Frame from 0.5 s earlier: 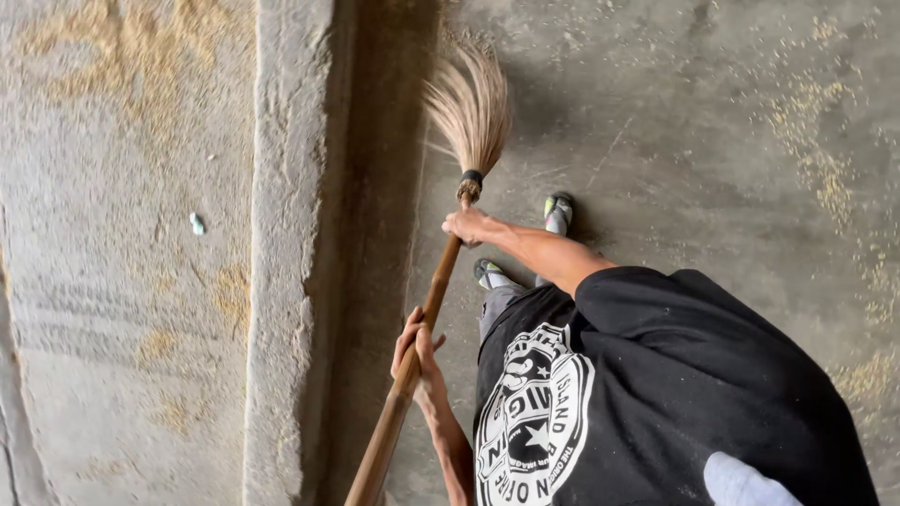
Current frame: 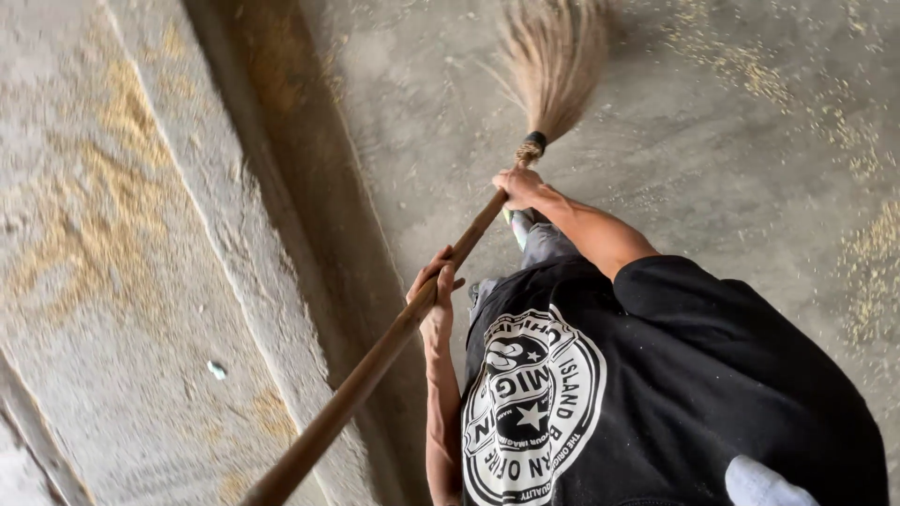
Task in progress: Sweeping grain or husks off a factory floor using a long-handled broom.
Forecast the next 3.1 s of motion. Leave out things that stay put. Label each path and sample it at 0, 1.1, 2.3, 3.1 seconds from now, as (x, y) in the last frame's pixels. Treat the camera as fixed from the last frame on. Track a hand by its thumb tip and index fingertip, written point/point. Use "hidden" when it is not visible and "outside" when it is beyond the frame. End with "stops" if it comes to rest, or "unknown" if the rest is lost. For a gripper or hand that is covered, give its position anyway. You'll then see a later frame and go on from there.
long-handled stick broom: (477, 229) (578, 175) (404, 385) (367, 232)
left hand: (448, 268)/(450, 261) (522, 204)/(526, 199) (414, 474)/(413, 464) (327, 282)/(330, 274)
right hand: (505, 198)/(501, 189) (620, 161)/(628, 150) (417, 339)/(407, 348) (389, 192)/(381, 192)

